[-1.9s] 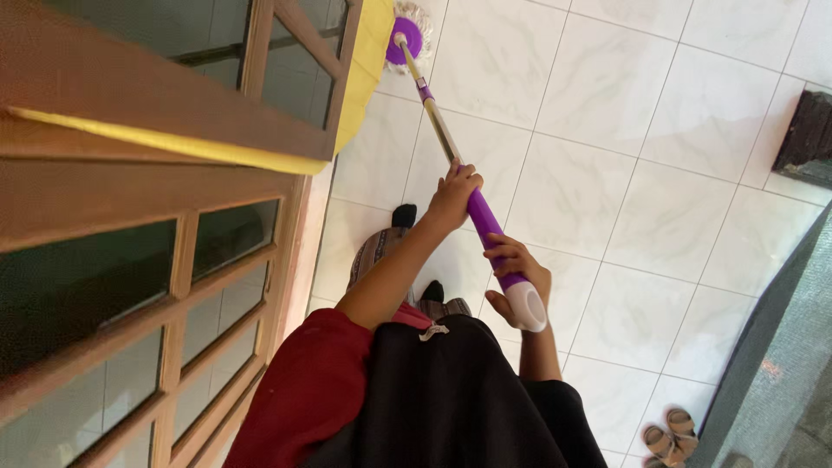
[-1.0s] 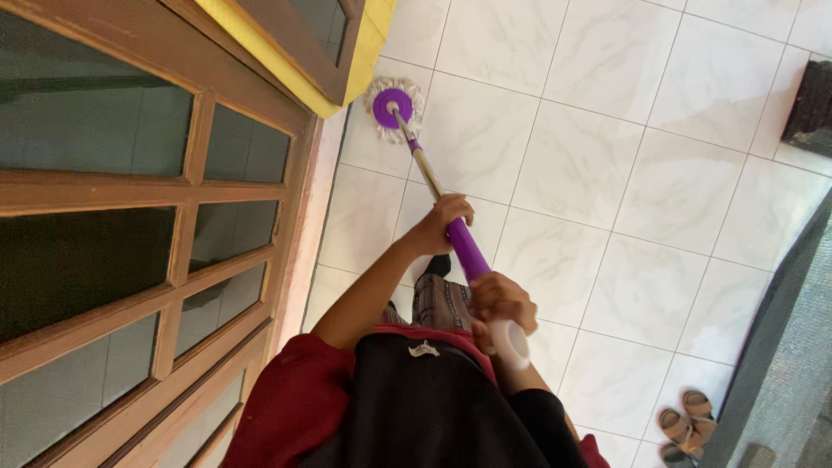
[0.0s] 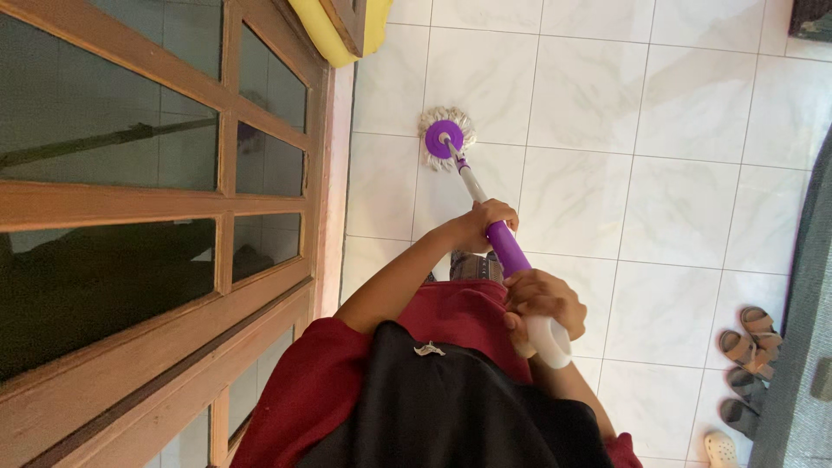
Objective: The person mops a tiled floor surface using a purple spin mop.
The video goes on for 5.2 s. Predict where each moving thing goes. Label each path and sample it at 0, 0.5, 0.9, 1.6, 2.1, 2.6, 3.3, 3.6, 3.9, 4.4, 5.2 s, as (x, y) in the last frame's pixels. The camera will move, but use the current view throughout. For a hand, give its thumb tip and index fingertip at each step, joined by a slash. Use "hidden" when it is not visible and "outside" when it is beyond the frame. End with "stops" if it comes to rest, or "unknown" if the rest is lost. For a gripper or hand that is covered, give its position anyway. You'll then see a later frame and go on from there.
left hand: (497, 243)/(510, 232) (483, 148)/(487, 139) (510, 109)/(514, 100) (551, 277)/(533, 261) (560, 236)/(545, 221) (578, 109)/(584, 96) (636, 234)/(626, 216) (649, 319)/(629, 299) (608, 293)/(617, 286) (658, 208)/(659, 202) (666, 212)/(671, 194)
right hand: (508, 307)/(525, 304) (473, 184)/(491, 178) (528, 135)/(540, 132) (547, 338)/(568, 345) (560, 281)/(578, 284) (601, 129)/(619, 125) (691, 282)/(709, 284) (710, 395)/(731, 401) (683, 376)/(708, 379) (734, 250)/(748, 252) (735, 262)/(754, 260)

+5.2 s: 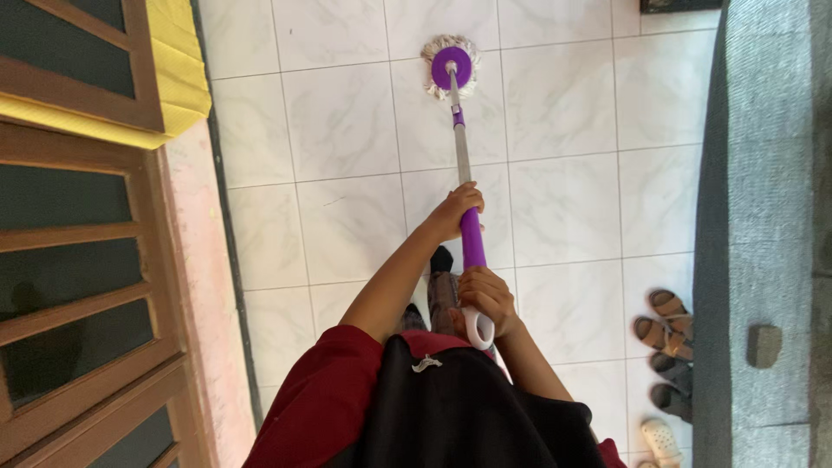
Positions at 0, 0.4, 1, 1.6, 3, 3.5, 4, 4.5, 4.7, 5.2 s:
left hand: (479, 229)/(476, 212) (512, 349)/(493, 329) (534, 275)/(519, 263) (555, 126)/(547, 116) (686, 272)/(655, 260) (618, 166)/(614, 149) (685, 256)/(670, 238) (711, 319)/(709, 310) (719, 291)/(721, 281) (690, 174)/(700, 163)
right hand: (452, 305)/(463, 302) outside (533, 362)/(551, 363) (579, 158)/(596, 156) (784, 373)/(809, 360) (655, 215)/(673, 210) (783, 330)/(805, 331) (812, 442)/outside (825, 393)/outside (787, 226)/(813, 225)

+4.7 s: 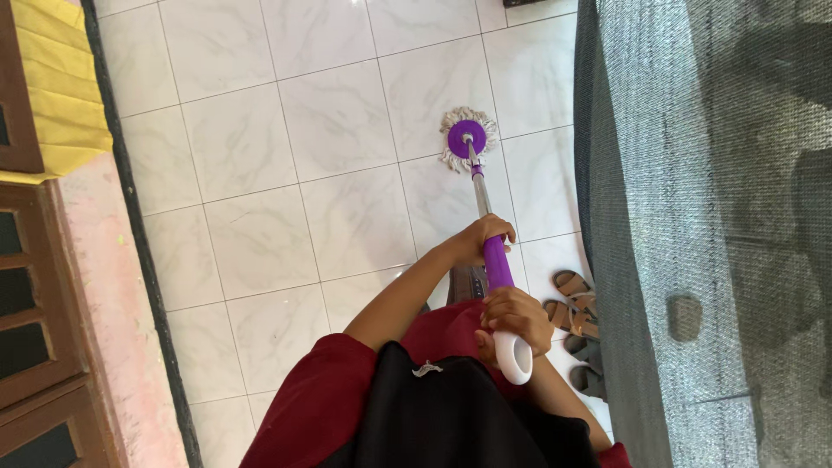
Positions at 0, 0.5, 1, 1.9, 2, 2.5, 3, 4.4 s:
left hand: (509, 253)/(508, 243) (512, 149)/(516, 138) (523, 173)/(530, 159) (587, 272)/(574, 258) (597, 253)/(584, 240) (593, 153)/(591, 136) (595, 270)/(590, 246) (607, 281)/(606, 263)
right hand: (474, 322)/(493, 321) (508, 180)/(522, 176) (541, 214)/(553, 209) (613, 332)/(632, 330) (629, 303)/(646, 300) (612, 158)/(629, 154) (607, 319)/(625, 319) (626, 346)/(637, 350)

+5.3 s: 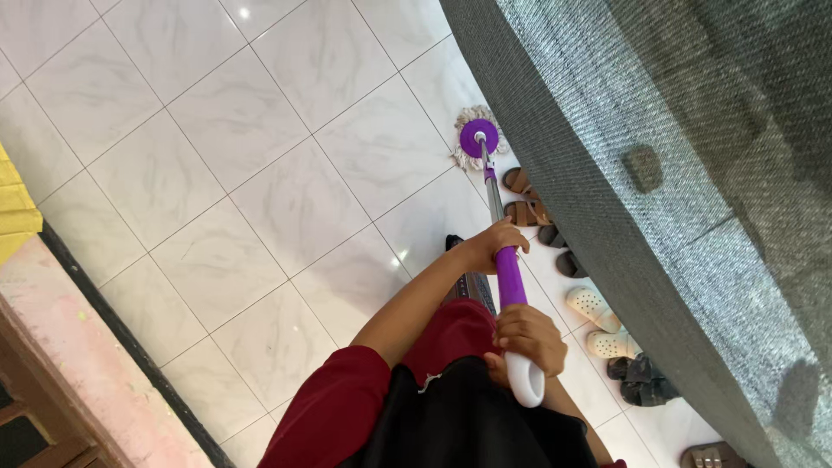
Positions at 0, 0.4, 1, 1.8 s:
left hand: (516, 261)/(523, 255) (527, 173)/(525, 166) (526, 234)/(528, 222) (435, 263)/(427, 255)
right hand: (479, 348)/(503, 340) (490, 220)/(510, 210) (531, 323)/(545, 306) (419, 401)/(429, 384)

